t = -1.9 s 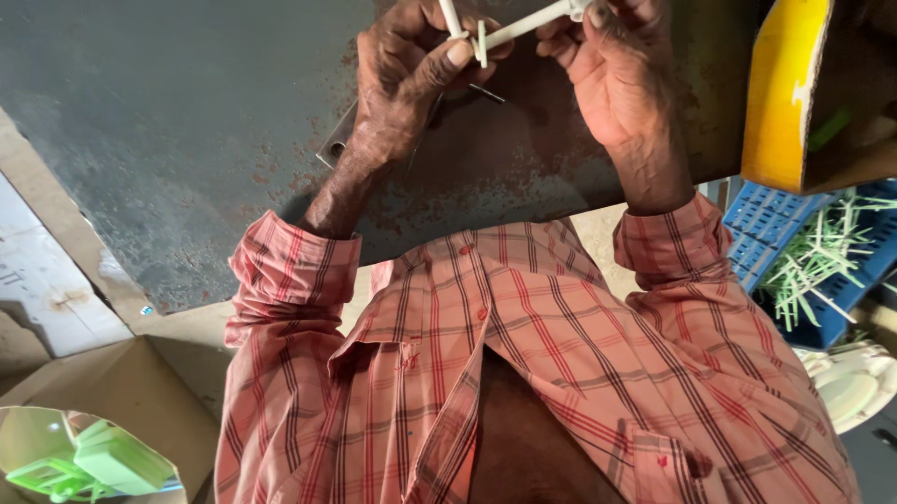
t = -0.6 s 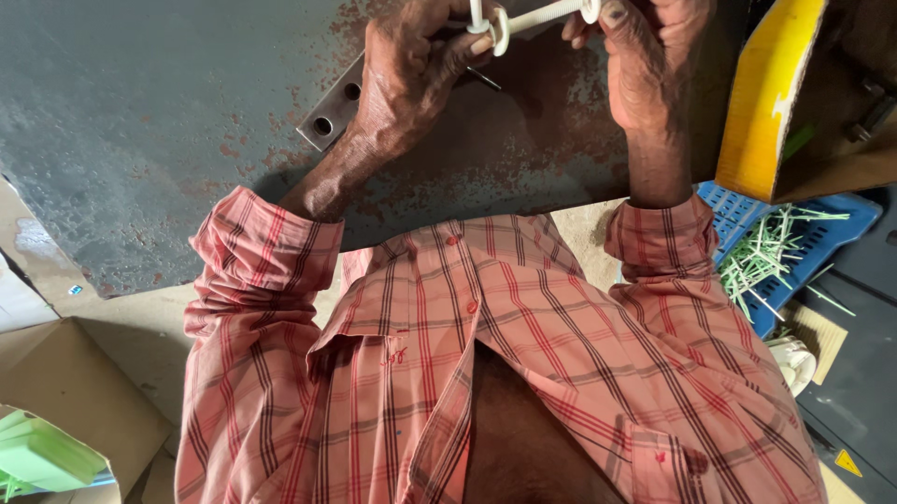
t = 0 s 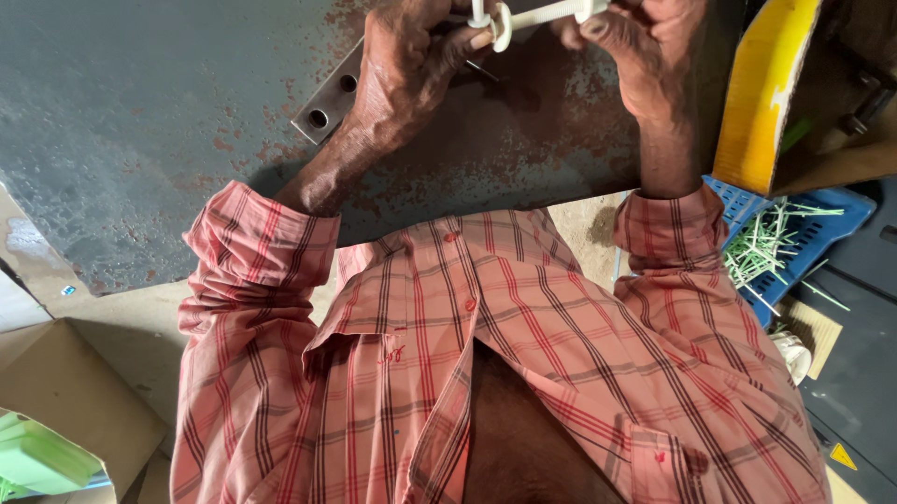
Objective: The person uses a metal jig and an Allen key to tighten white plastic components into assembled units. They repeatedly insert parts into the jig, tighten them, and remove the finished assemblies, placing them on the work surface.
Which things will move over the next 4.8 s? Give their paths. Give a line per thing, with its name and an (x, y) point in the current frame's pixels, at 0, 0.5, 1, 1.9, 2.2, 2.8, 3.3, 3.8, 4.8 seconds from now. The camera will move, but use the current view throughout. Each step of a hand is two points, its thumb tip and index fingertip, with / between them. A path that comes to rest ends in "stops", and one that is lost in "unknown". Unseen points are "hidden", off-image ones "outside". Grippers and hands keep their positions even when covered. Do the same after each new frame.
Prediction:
white L-shaped plastic bolt with washers and nut: (530, 18) (532, 31) (535, 15) (521, 41) (529, 14) (493, 36) (508, 37) (515, 49) hidden
left hand: (486, 35)/(481, 11) (481, 42)/(482, 16) (476, 34)/(482, 15) (480, 25)/(487, 23) outside (461, 10)/(457, 2) (483, 17)/outside (545, 121)/(552, 94) outside

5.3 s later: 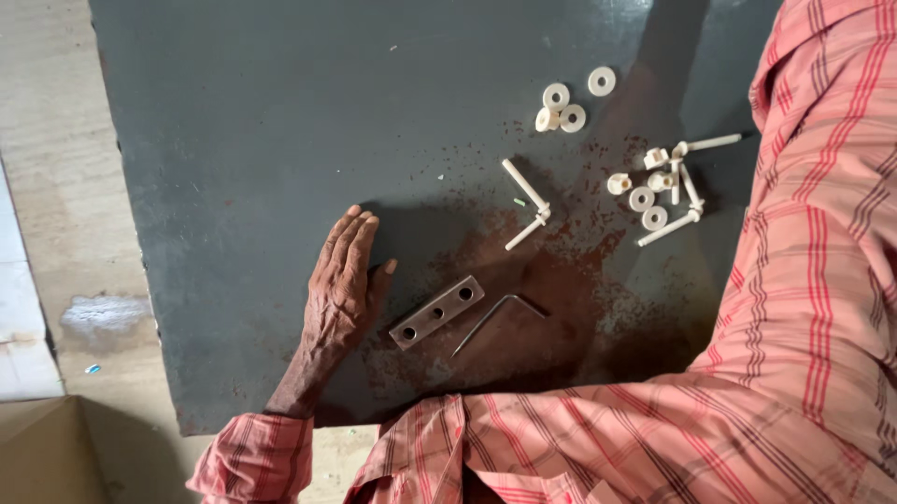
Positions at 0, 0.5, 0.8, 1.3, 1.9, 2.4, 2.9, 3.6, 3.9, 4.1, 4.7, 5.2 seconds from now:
white branched plastic sprue with molded parts: hidden (517, 53) (474, 174) (430, 273) (447, 366) (393, 380) (437, 448) (353, 361) (421, 372) (423, 381) (188, 324) (402, 375)
white L-shaped plastic bolt: hidden hidden hidden (470, 236) (492, 402) (453, 397) outside (414, 374) (486, 417) (504, 431) (484, 412) (468, 398)
white plastic washer: hidden hidden (455, 131) (450, 199) (443, 289) (384, 289) (509, 392) (423, 308) (480, 319) (478, 319) (472, 322) (466, 324)
left hand: (388, 259)/(370, 216) (433, 203)/(391, 140) (477, 205)/(443, 155) (431, 247)/(433, 230) (451, 367)/(458, 360) (407, 372)/(417, 348) (438, 423)/(457, 419) (380, 356)/(362, 340) (445, 367)/(436, 345) (448, 368)/(442, 350) (298, 324)/(271, 327) (429, 348)/(419, 321)

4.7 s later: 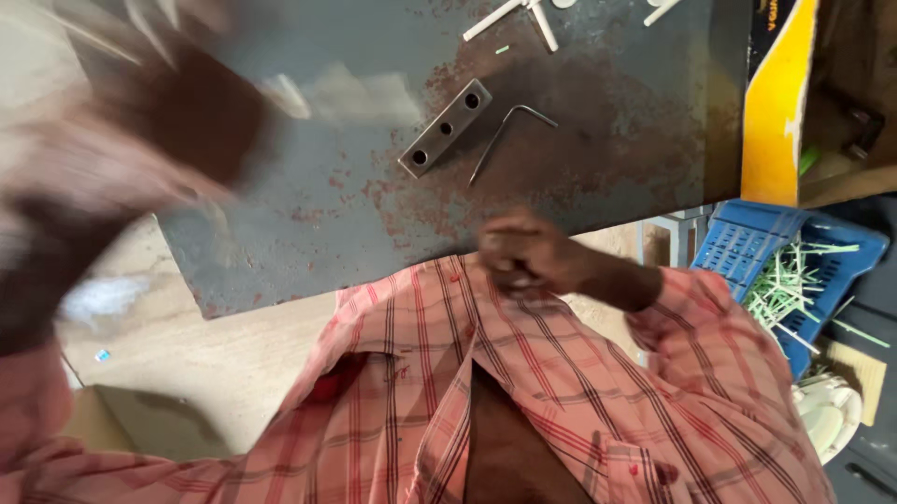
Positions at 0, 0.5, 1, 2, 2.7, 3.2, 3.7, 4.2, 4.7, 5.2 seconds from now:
white branched plastic sprue with molded parts: (147, 31) (424, 148) (301, 94) (321, 92) (467, 37) (427, 37) (438, 86) (429, 101) (455, 185) (398, 92)
white L-shaped plastic bolt: (518, 186) (497, 177) (468, 146) (410, 84) hidden hidden hidden hidden hidden (497, 75)
left hand: (294, 61)/(260, 60) (455, 107)/(438, 88) (304, 26)/(309, 16) (341, 54)/(315, 28) (414, 51)/(417, 38) (421, 9)/(400, 8) (451, 50)/(442, 0) (457, 57)/(441, 21) (480, 179)/(476, 183) (355, 59)/(354, 41)
right hand: (492, 194)/(491, 202) (511, 43)/(509, 38) (564, 121)/(575, 95) (612, 6)/outside (548, 1)/outside (419, 67)/(450, 37) (466, 45)/(466, 19) (469, 72)/(459, 51) (487, 199)/(462, 201) (597, 31)/(618, 14)

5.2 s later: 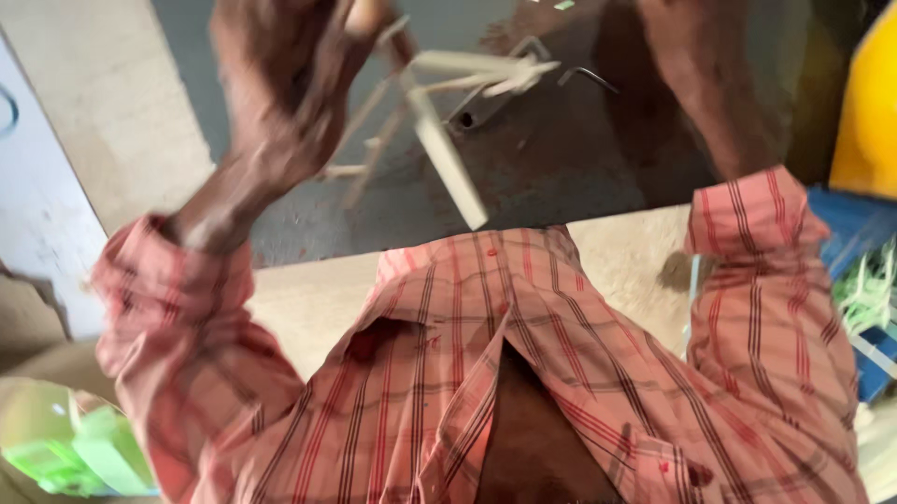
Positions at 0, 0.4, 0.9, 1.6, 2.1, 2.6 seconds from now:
white branched plastic sprue with molded parts: (409, 84) (433, 73) (448, 96) (467, 131) outside outside
white L-shaped plastic bolt: (505, 66) (513, 48) (504, 81) (514, 100) (723, 6) outside
left hand: (366, 52)/(365, 33) (412, 21)/outside (445, 51)/(435, 39) (475, 124)/(493, 66) (249, 4)/outside outside
right hand: (634, 9)/outside (606, 76)/(611, 35) (548, 70)/(537, 79) (568, 60)/(560, 43) (719, 9)/(702, 23) (513, 96)/(551, 43)

